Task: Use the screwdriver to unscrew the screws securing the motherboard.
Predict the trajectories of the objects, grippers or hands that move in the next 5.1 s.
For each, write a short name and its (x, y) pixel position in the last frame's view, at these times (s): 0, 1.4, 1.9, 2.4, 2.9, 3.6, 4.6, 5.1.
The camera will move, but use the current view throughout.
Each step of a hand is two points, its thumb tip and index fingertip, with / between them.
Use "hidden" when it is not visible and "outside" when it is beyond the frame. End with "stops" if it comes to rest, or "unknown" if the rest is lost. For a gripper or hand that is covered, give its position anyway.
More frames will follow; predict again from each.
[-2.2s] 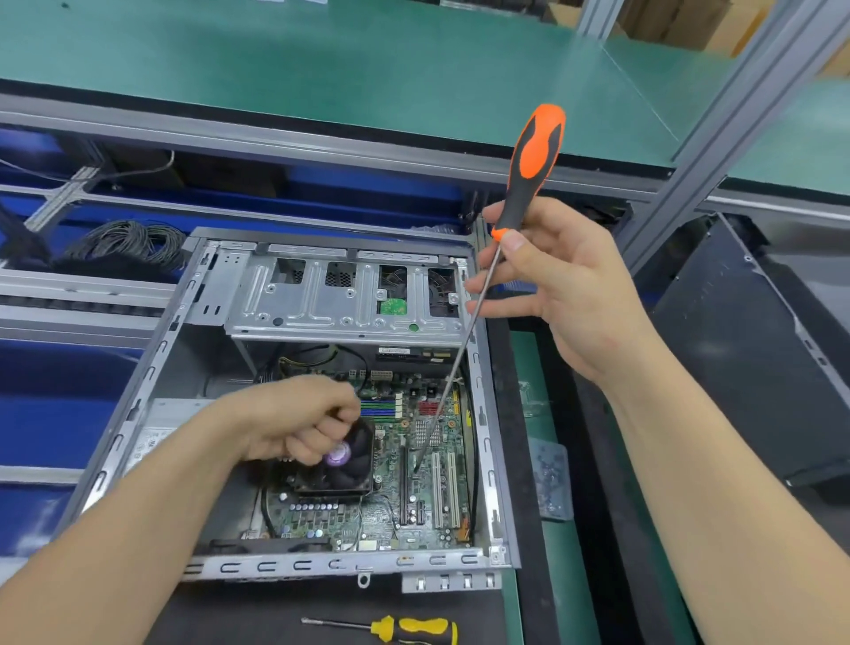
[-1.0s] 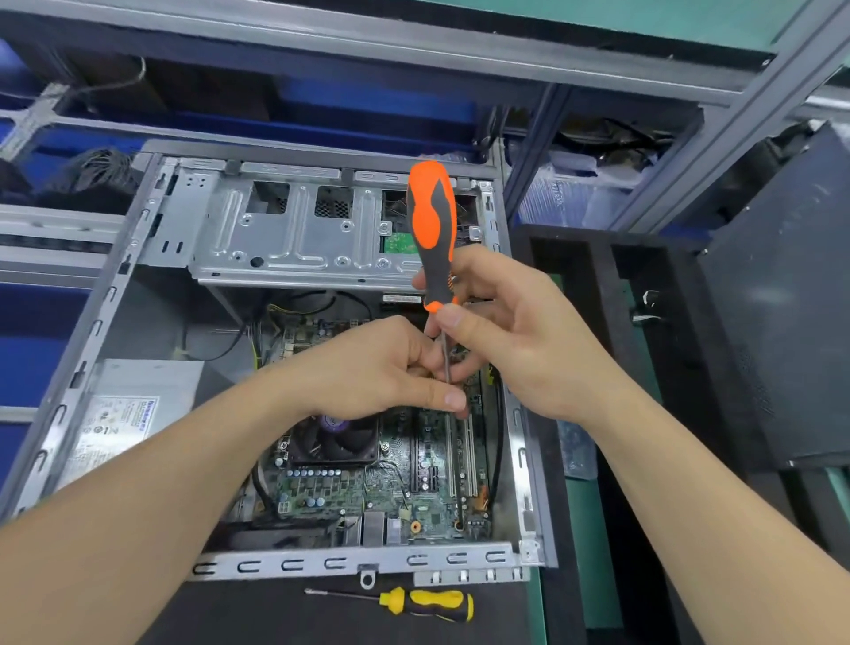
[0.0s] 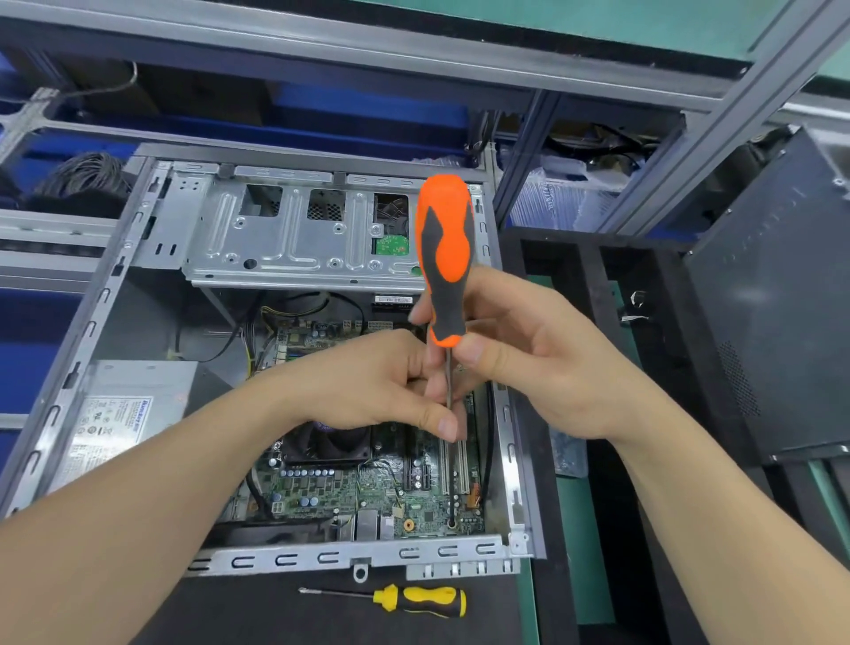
long orange and black screwdriver: (448, 319) (596, 453) (586, 443) (614, 472) (586, 464) (631, 445) (596, 393) (571, 397)
left hand: (461, 431)/(426, 419) (599, 500)/(493, 453) (634, 516)/(627, 487) (592, 484)/(536, 475) (644, 509)/(641, 504) (605, 492)/(630, 481) (562, 452)/(511, 415) (494, 439)/(438, 404)
right hand: (452, 339)/(427, 316) (654, 489)/(568, 500) (533, 412)/(613, 408) (665, 482)/(554, 511) (529, 369)/(641, 376) (560, 490)/(578, 407) (574, 477)/(583, 442) (552, 384)/(547, 288)

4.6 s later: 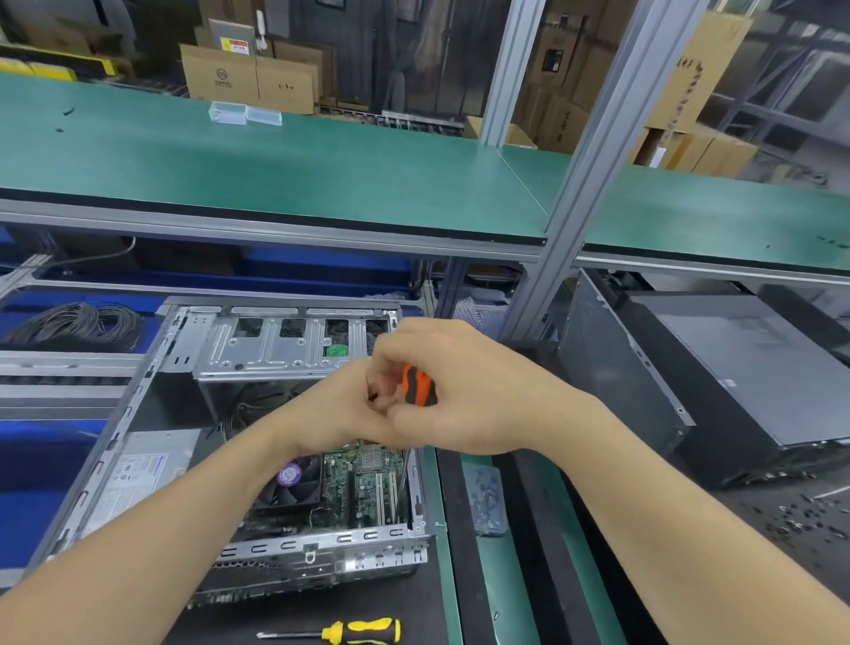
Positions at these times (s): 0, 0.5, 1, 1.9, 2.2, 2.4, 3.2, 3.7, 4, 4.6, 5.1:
long orange and black screwdriver: (417, 391) (399, 391) (346, 342) (401, 291) (407, 291) (416, 291) (454, 289) (497, 402) (525, 531) (470, 597) (528, 494)
left hand: (417, 434)/(393, 422) (384, 435)/(354, 421) (342, 428)/(349, 452) (362, 488)/(362, 480) (353, 482)/(345, 486) (331, 444)/(323, 445) (324, 361)/(359, 393) (420, 297)/(435, 318) (481, 394)/(457, 402) (452, 431)/(470, 437) (476, 443)/(497, 444)
right hand: (394, 412)/(395, 396) (401, 393)/(389, 346) (350, 362)/(347, 359) (405, 279)/(400, 284) (413, 275)/(408, 280) (420, 273)/(415, 283) (466, 277)/(480, 272) (506, 413)/(506, 408) (483, 532)/(478, 523) (424, 585)/(438, 559) (475, 533)/(469, 530)

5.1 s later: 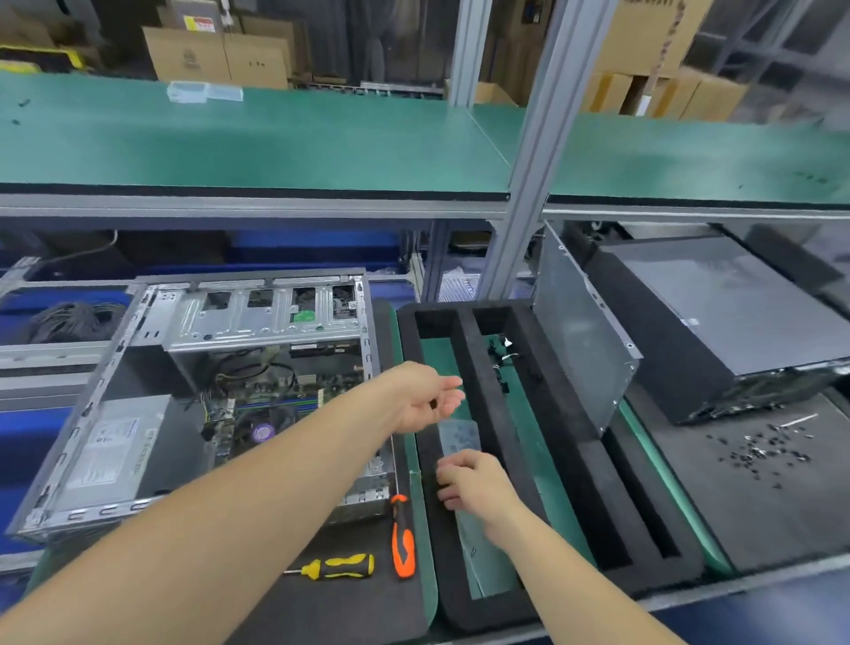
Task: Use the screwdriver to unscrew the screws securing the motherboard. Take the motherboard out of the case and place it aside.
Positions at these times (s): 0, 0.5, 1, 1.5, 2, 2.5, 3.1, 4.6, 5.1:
green motherboard with CPU fan: (276, 423) (276, 423) (276, 423) (276, 423) (276, 423) (276, 423) (284, 425) (299, 409) (301, 411)
left hand: (439, 392)/(458, 391) (531, 413)/(547, 426) (545, 400)/(540, 442) (543, 401)/(525, 432) (458, 303)/(472, 309) (199, 373)/(220, 372) (206, 408)/(229, 408) (262, 413)/(308, 377) (258, 407)/(303, 384)
right hand: (444, 475)/(439, 473) (557, 430)/(544, 422) (544, 448)/(534, 441) (543, 445)/(529, 445) (477, 318)/(465, 317) (269, 371)/(260, 371) (261, 476)/(260, 404) (221, 474)/(247, 451) (228, 460)/(249, 452)

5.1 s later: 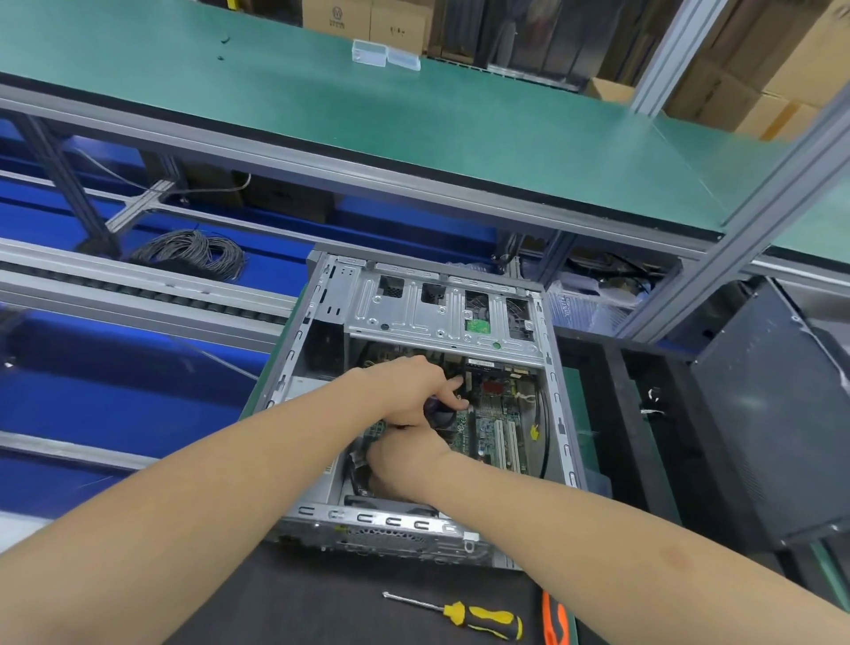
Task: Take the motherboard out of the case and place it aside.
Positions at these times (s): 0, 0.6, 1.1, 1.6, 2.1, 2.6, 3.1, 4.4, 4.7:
green motherboard with CPU fan: (458, 430) (456, 431) (456, 431) (456, 430) (455, 431) (458, 426) (442, 452) (454, 452) (450, 447)
left hand: (423, 417)/(468, 403) (429, 434)/(464, 403) (433, 434)/(463, 404) (432, 434)/(462, 405) (434, 434)/(460, 408) (429, 401)/(464, 399) (370, 423)/(383, 388) (450, 510)/(429, 501) (380, 474)/(397, 476)
right hand: (377, 461)/(391, 454) (371, 478)/(394, 464) (374, 467)/(395, 464) (376, 468)/(395, 467) (371, 464)/(399, 470) (393, 445)/(423, 467) (409, 428)/(412, 396) (439, 442)/(381, 399) (419, 441)/(386, 409)

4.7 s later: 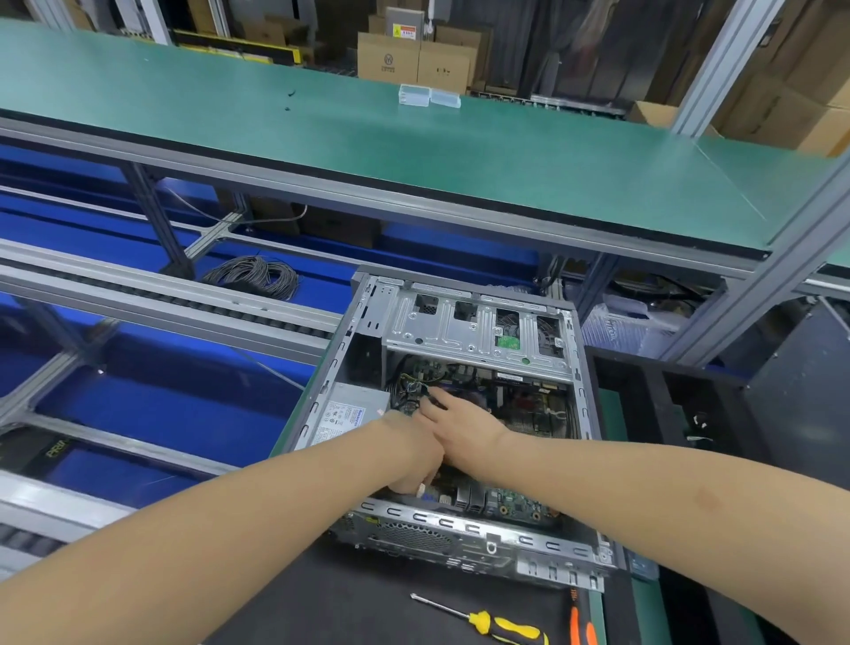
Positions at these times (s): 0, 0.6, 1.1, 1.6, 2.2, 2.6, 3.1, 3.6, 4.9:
left hand: (410, 476)/(426, 481) (404, 458)/(416, 412) (396, 462)/(398, 442) (389, 461)/(376, 457) (396, 483)/(394, 476) (403, 491)/(400, 482) (384, 474)/(412, 459) (408, 463)/(409, 454) (410, 479)/(427, 466)
right hand: (449, 450)/(419, 418) (479, 414)/(428, 388) (488, 411)/(436, 393) (489, 417)/(437, 394) (468, 440)/(431, 420) (487, 445)/(425, 410) (515, 443)/(447, 400) (503, 422)/(432, 402) (506, 454)/(434, 406)

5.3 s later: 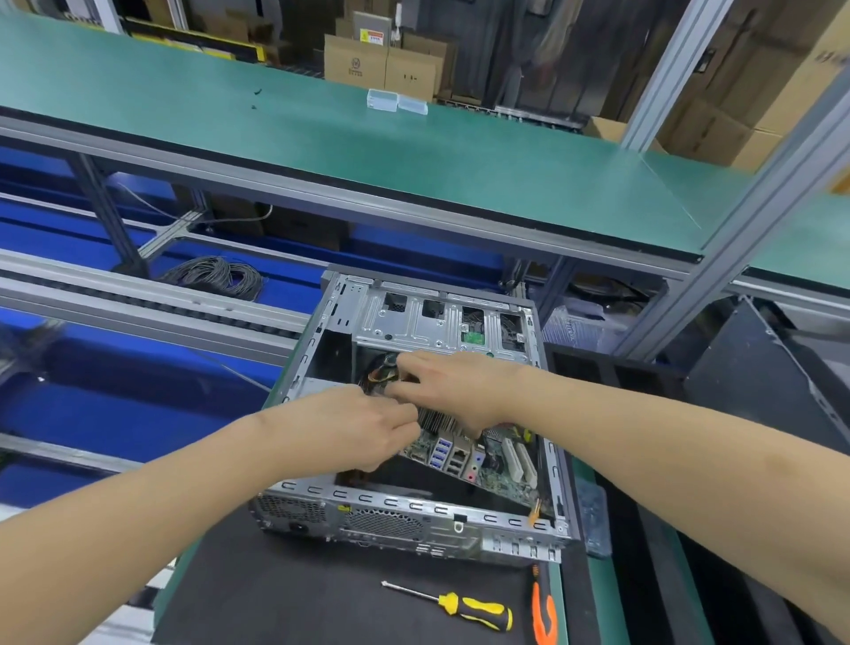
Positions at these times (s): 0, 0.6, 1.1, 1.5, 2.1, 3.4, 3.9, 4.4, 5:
green motherboard with CPU fan: (454, 434) (457, 434) (457, 430) (446, 447) (431, 441) (349, 442) (418, 395) (487, 416) (531, 447)
left hand: (371, 436)/(380, 434) (391, 445)/(391, 447) (341, 419)/(373, 426) (389, 420)/(363, 430) (374, 379)/(381, 395) (285, 371)/(286, 386) (348, 326)/(349, 343) (392, 341)/(403, 357) (407, 363)/(433, 356)
right hand: (474, 424)/(399, 386) (472, 430)/(403, 384) (467, 424)/(411, 381) (463, 446)/(383, 379) (456, 443)/(359, 372) (472, 421)/(468, 425) (532, 330)/(535, 357) (573, 361)/(579, 367) (601, 383)/(594, 386)

